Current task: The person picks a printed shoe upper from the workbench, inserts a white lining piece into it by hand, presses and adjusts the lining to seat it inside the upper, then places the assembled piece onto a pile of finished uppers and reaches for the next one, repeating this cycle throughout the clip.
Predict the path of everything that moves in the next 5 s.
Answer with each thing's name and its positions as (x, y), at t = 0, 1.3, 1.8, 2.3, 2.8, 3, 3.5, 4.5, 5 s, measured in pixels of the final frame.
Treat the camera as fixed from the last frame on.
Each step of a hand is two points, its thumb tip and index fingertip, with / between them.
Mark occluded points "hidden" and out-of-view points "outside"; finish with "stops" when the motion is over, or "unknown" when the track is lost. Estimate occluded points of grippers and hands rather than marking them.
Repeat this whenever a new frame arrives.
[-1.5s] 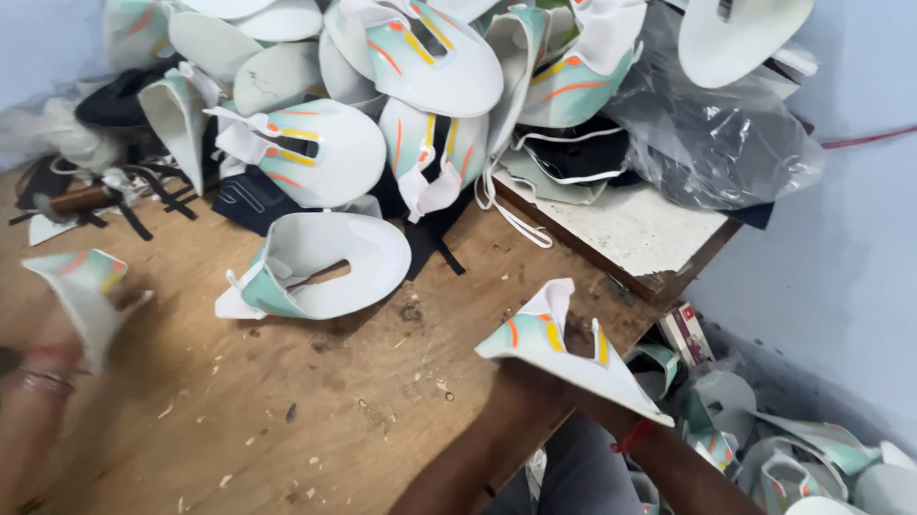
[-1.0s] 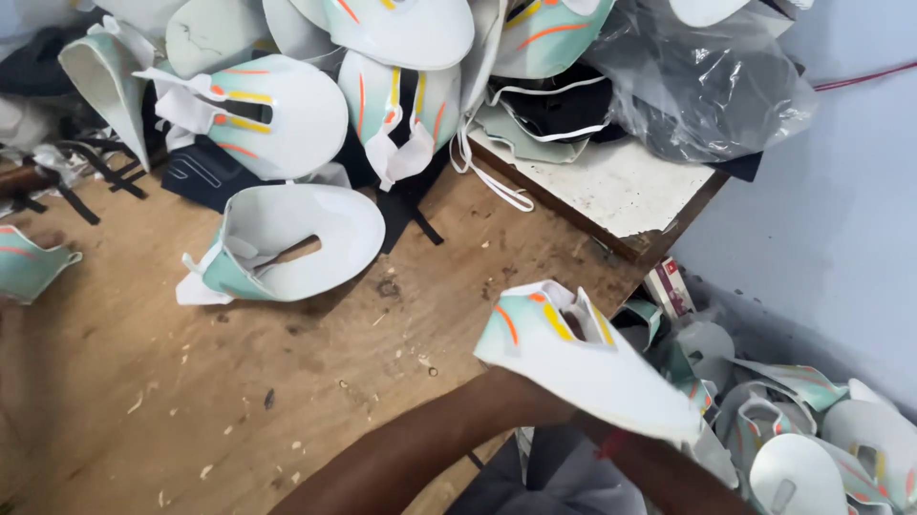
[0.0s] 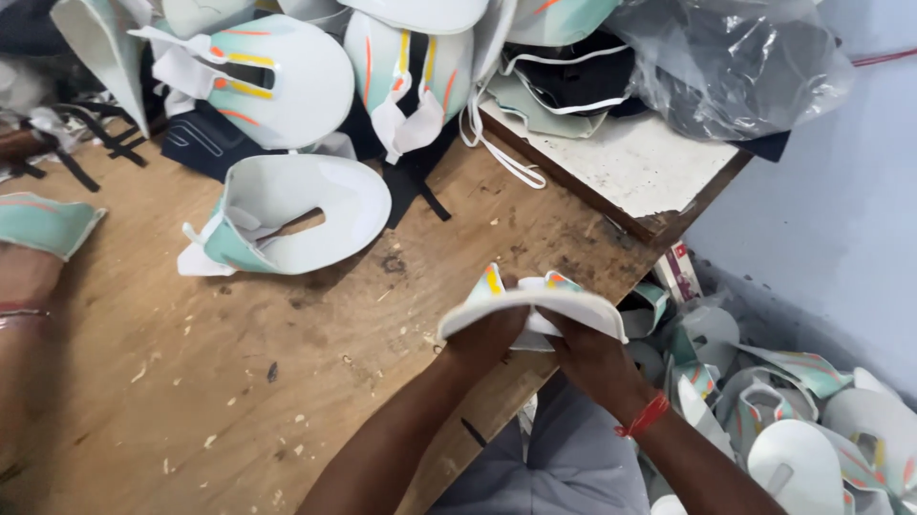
white and mint printed shoe upper: (530, 306) (558, 340) (455, 296) (462, 289) (465, 286) (497, 304) (475, 314) (562, 292) (562, 296)
left hand: (523, 297)/(518, 296) (539, 303)/(547, 282) (483, 299)/(482, 275) (495, 309)/(498, 273) (506, 342)/(491, 310) (534, 361)/(525, 326) (530, 350)/(534, 324) (487, 296)/(497, 271) (495, 329)/(502, 305)
right hand: (554, 341)/(543, 304) (518, 351)/(521, 307) (505, 325)/(494, 282) (522, 306)/(512, 280) (518, 353)/(510, 302) (509, 322)/(508, 287) (540, 278)/(525, 246) (498, 301)/(507, 257) (522, 306)/(517, 275)

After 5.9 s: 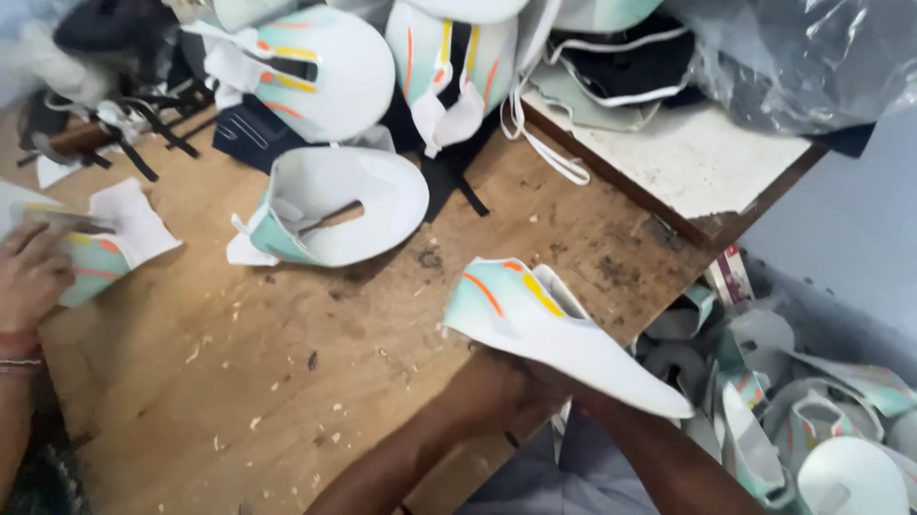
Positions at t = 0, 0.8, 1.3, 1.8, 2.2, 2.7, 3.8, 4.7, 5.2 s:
white and mint printed shoe upper: (556, 332) (777, 419) stops
white and mint printed shoe upper: (335, 206) (335, 197) (445, 309) (590, 437) (591, 440) (524, 347) (480, 306) (489, 321) (549, 251)
left hand: (551, 418)/(559, 398) (353, 174)/(311, 183) (368, 264)/(362, 262) (524, 285)/(508, 264) (519, 315)/(494, 296) (530, 292)/(512, 268) (501, 307)/(512, 296) (512, 285)/(492, 268) (508, 304)/(509, 279)
right hand: (511, 337)/(504, 310) (489, 364)/(490, 355) (499, 355)/(520, 293) (663, 403)/(613, 364) (654, 425)/(600, 383) (598, 311)/(570, 269) (550, 381)/(527, 352) (538, 395)/(524, 365) (562, 288)/(545, 271)

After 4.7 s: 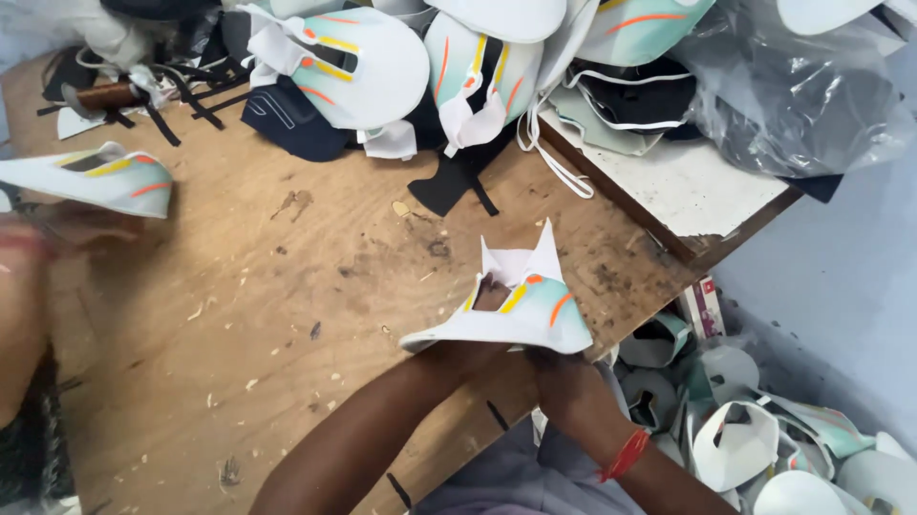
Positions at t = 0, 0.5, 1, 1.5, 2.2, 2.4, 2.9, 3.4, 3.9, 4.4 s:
white and mint printed shoe upper: (509, 312) (570, 254) (577, 267) (578, 289) (608, 254) (611, 259) (605, 312) (606, 319) (581, 261) (556, 302)
left hand: (526, 286)/(509, 269) (520, 305)/(523, 282) (535, 295)/(539, 264) (540, 324)/(541, 293) (572, 332)/(568, 285) (602, 340)/(570, 285) (584, 330)/(586, 307) (593, 346)/(595, 326) (566, 283)/(571, 271) (545, 331)/(541, 332)
right hand: (544, 389)/(532, 361) (575, 292)/(560, 276) (576, 285)/(563, 267) (568, 307)/(572, 294) (557, 301)/(560, 296) (555, 302)/(557, 295) (578, 327)/(577, 315) (588, 329)/(576, 300) (597, 346)/(585, 300) (583, 342)/(578, 301)

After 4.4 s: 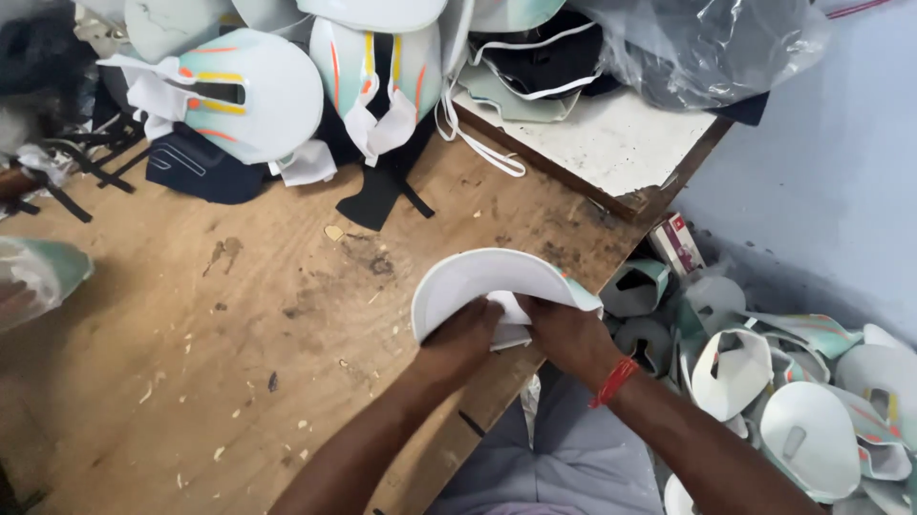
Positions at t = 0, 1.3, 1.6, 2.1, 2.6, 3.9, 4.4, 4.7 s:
white and mint printed shoe upper: (499, 290) (533, 300) (533, 281) (479, 289) (483, 300) (514, 300) (480, 311) (568, 304)
left hand: (494, 322)/(492, 323) (542, 293)/(548, 284) (527, 306)/(528, 274) (504, 297)/(509, 264) (487, 297)/(493, 270) (501, 420)/(504, 399) (559, 353)/(572, 325) (548, 335)/(530, 276)
right hand: (533, 324)/(519, 285) (534, 304)/(526, 281) (558, 297)/(551, 267) (505, 346)/(508, 291) (528, 305)/(519, 281) (513, 324)/(507, 298) (550, 288)/(539, 256) (539, 384)/(535, 382)

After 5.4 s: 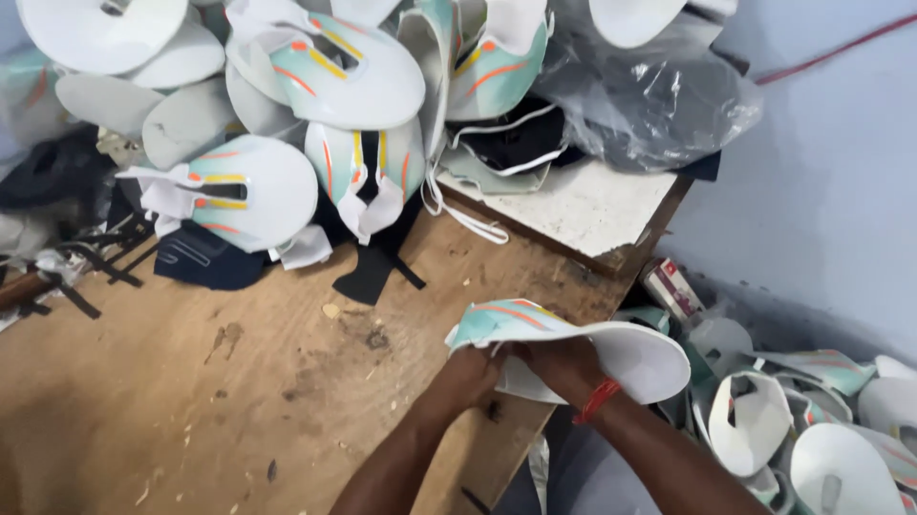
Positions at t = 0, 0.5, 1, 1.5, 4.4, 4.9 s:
white and mint printed shoe upper: (566, 348) (574, 356) (572, 355) (548, 361) hidden (847, 457)
white and mint printed shoe upper: (365, 172) (365, 172) (365, 172) (365, 172) hidden (539, 384)
left hand: (507, 352)/(513, 341) (529, 409)/(525, 357) (546, 440)/(529, 366) (512, 446)/(527, 412) unknown
right hand: (513, 349)/(515, 318) (534, 361)/(502, 331) (535, 345)/(518, 334) (496, 397)/(477, 368) (686, 404)/(667, 379) (643, 393)/(615, 386)

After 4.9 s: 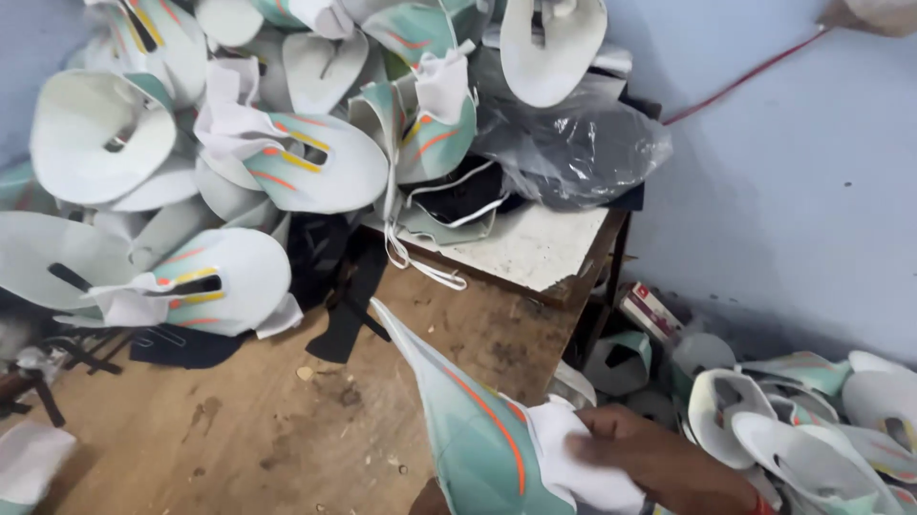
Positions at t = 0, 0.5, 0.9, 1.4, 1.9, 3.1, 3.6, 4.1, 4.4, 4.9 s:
white and mint printed shoe upper: (487, 429) (462, 459) (495, 475) (501, 496) (489, 492) (505, 451) (420, 369) (497, 345) (503, 350) (506, 359)
right hand: (583, 424)/(564, 422) (610, 483)/(575, 437) outside outside (649, 494)/(648, 489) (567, 489)/(560, 443) (523, 468)/(501, 454) (505, 376)/(500, 367) (499, 392)/(489, 359) (502, 376)/(501, 369)

